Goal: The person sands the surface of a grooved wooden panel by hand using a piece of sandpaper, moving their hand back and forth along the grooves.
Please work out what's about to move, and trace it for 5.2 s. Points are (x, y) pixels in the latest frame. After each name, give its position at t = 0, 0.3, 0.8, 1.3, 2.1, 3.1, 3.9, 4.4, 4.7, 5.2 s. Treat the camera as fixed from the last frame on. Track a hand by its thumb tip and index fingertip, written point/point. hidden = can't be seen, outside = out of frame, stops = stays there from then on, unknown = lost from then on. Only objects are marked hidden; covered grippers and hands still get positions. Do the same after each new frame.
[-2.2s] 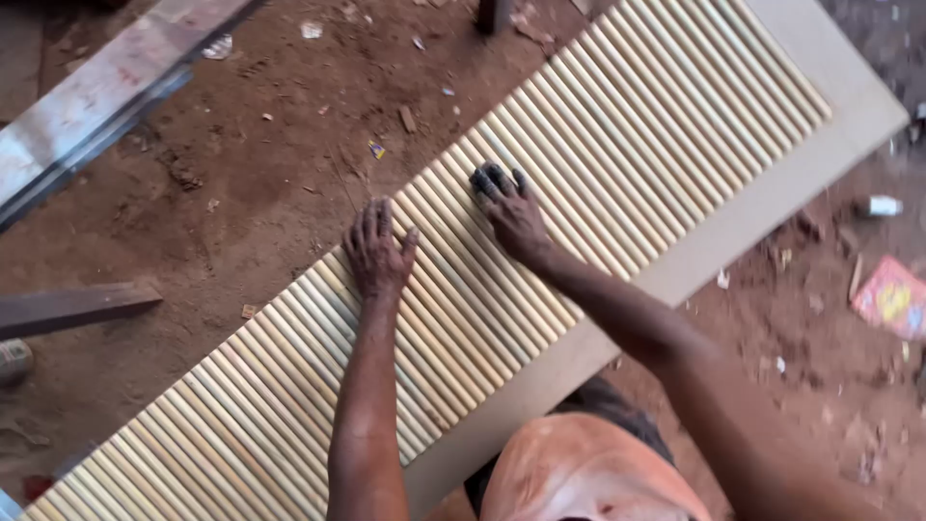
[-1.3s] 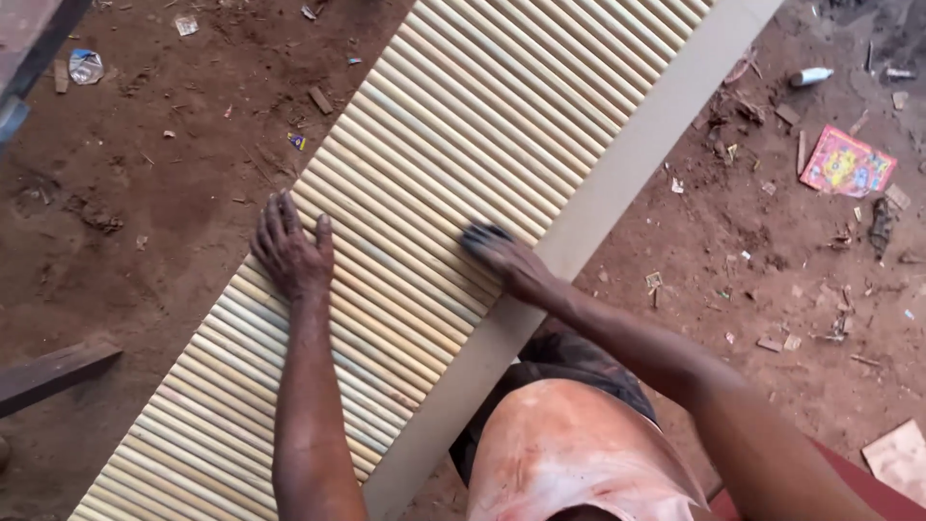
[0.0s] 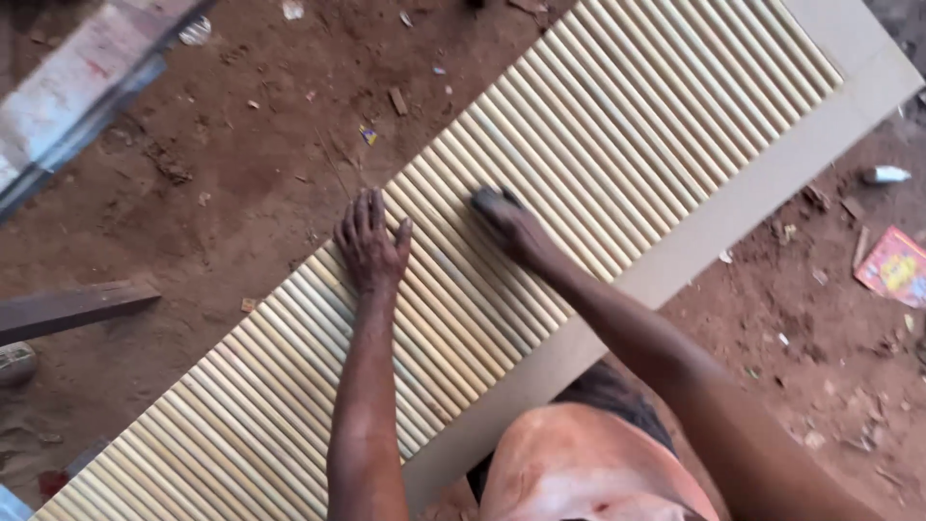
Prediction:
dark folded piece of sandpaper: (486, 200) (505, 220) (584, 277) (520, 222) (510, 201) (509, 222) (451, 156) (450, 154) (512, 223) (559, 274)
right hand: (487, 217)/(475, 198) (508, 235)/(494, 218) (598, 280)/(601, 262) (510, 218)/(521, 210) (496, 194)/(504, 169) (501, 220)/(508, 199) (444, 154)/(450, 141) (445, 156)/(455, 118) (502, 222)/(513, 183) (551, 271)/(560, 235)

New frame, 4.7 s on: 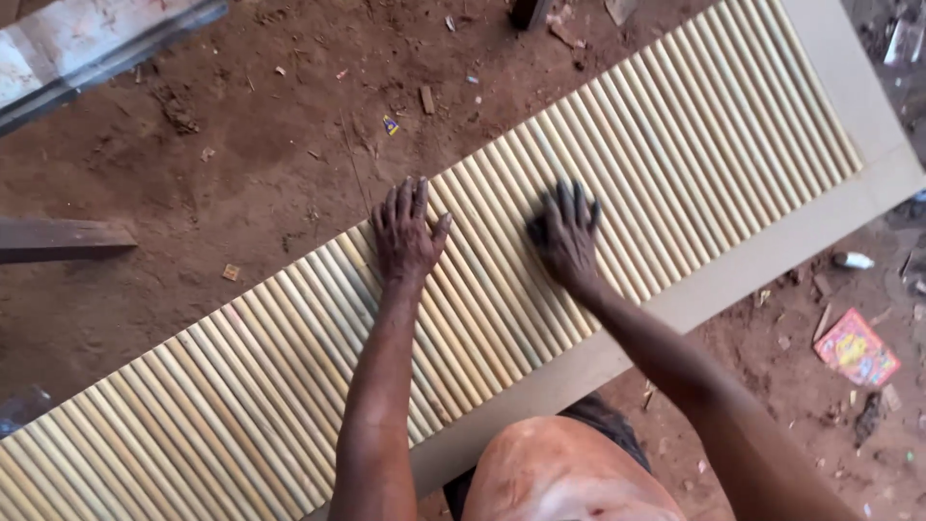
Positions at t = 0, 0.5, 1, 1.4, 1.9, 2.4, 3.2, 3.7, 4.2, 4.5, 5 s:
dark folded piece of sandpaper: (538, 230) (575, 287) (567, 286) (530, 224) (501, 188) (479, 154) (571, 296) (571, 278) (575, 256) (557, 229) (543, 197)
left hand: (448, 215)/(419, 178) (444, 210)/(415, 175) (432, 189)/(402, 154) (427, 193)/(398, 160) (429, 198)/(398, 164) (428, 200)/(397, 165) (432, 204)/(405, 169) (434, 202)/(405, 168) (415, 226)/(383, 191) (417, 226)/(387, 191) (423, 228)/(392, 194)
right hand: (529, 227)/(548, 191) (567, 282)/(583, 250) (563, 278)/(577, 241) (523, 222)/(542, 183) (497, 185)/(512, 146) (478, 155)/(493, 115) (565, 287)/(582, 252) (562, 265)/(584, 231) (570, 251)/(591, 219) (546, 227)/(568, 191) (535, 193)/(549, 154)

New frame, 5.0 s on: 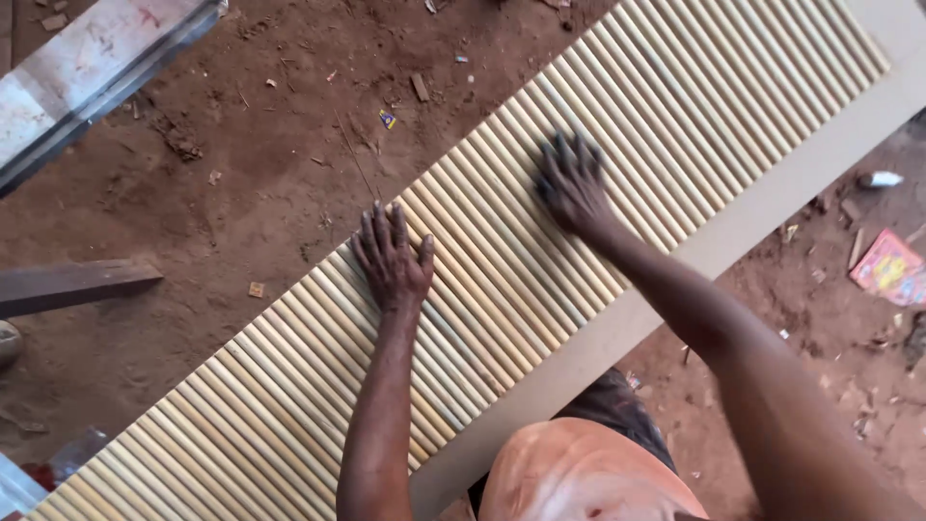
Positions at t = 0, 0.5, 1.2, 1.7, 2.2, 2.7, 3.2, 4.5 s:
dark folded piece of sandpaper: (546, 185) (527, 173) (542, 211) (540, 213) (609, 284) (598, 270) (552, 222) (537, 204)
left hand: (428, 234)/(394, 203) (425, 236)/(391, 205) (403, 237)/(367, 208) (402, 235)/(368, 204) (402, 229)/(367, 200) (396, 225)/(358, 198) (398, 230)/(359, 202) (406, 231)/(371, 203)
right hand: (537, 182)/(546, 140) (518, 165)/(523, 121) (531, 210)/(536, 166) (531, 215)/(536, 174) (603, 288)/(627, 252) (588, 265)/(601, 261) (542, 219)/(552, 219) (530, 213)/(539, 184)

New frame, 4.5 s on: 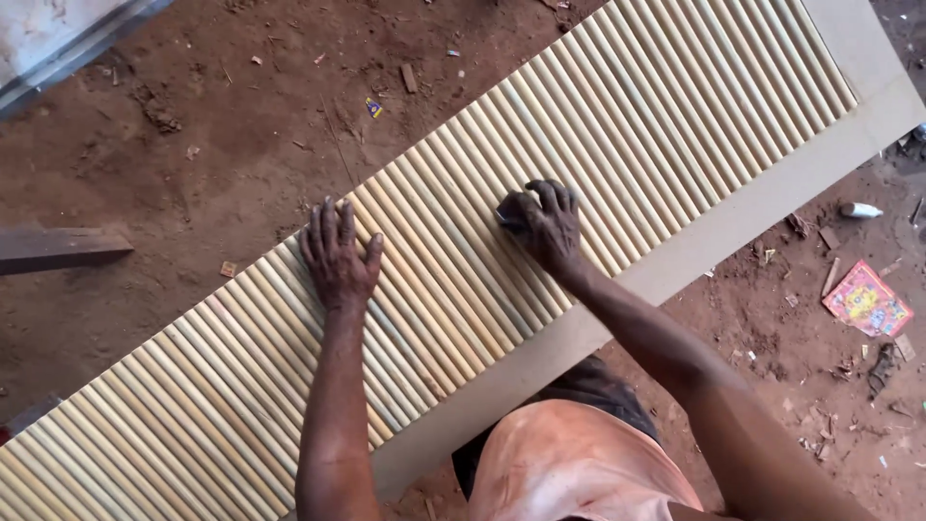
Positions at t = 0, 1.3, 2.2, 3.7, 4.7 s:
dark folded piece of sandpaper: (512, 214) (494, 185) (511, 177) (532, 121) (529, 193)
left hand: (378, 233)/(345, 201) (384, 234)/(351, 202) (383, 238)/(350, 205) (429, 214)/(401, 179) (390, 220)/(357, 182)
right hand: (505, 223)/(514, 195) (491, 195)/(484, 175) (504, 179)/(523, 188) (531, 127)/(540, 133) (518, 195)/(529, 191)

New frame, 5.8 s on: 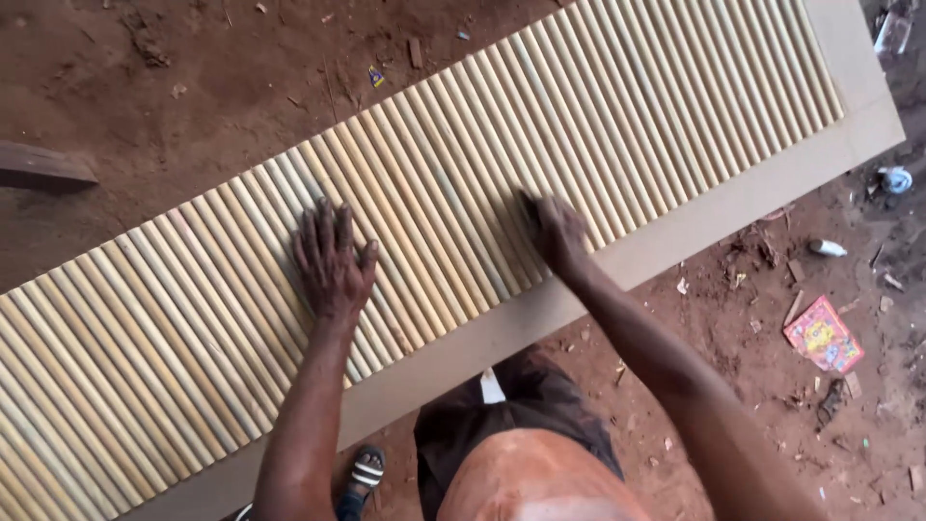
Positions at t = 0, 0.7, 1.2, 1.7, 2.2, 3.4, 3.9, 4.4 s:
dark folded piece of sandpaper: (531, 208) (544, 253) (535, 222) (507, 171) (485, 141) (504, 223) (512, 246) (470, 188)
left hand: (373, 241)/(344, 205) (376, 247)/(348, 210) (384, 244)/(355, 207) (382, 251)/(351, 213) (380, 257)/(350, 218) (357, 262)/(329, 225) (351, 261)/(322, 225) (352, 257)/(320, 219)
right hand: (523, 202)/(534, 205) (540, 238)/(551, 237) (533, 226)/(549, 226) (499, 168)/(516, 177) (477, 136)/(490, 136) (495, 214)/(504, 196) (507, 239)/(513, 228) (465, 184)/(474, 177)

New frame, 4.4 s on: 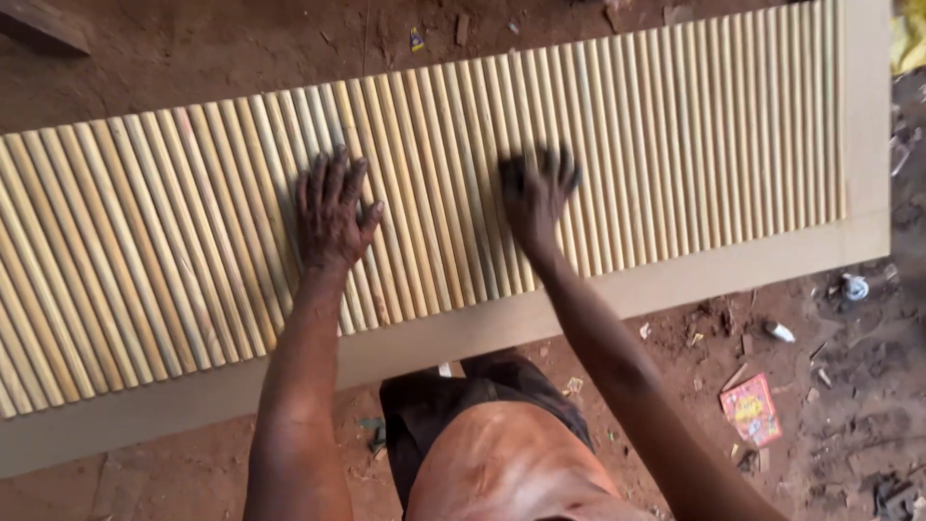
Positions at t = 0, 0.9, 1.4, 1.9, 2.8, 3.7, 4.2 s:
dark folded piece of sandpaper: (512, 174) (508, 63) (507, 90) (518, 120) (519, 182) (527, 214) (543, 224)
left hand: (380, 205)/(361, 157) (393, 218)/(376, 173) (390, 218)/(373, 174) (394, 217)/(377, 173) (394, 218)/(380, 173) (396, 210)/(379, 165) (414, 198)/(397, 154)
right hand: (509, 169)/(520, 165) (505, 66)/(511, 63) (506, 86)/(517, 74) (510, 107)/(537, 85) (510, 185)/(515, 183) (515, 216)/(522, 206) (533, 221)/(538, 210)

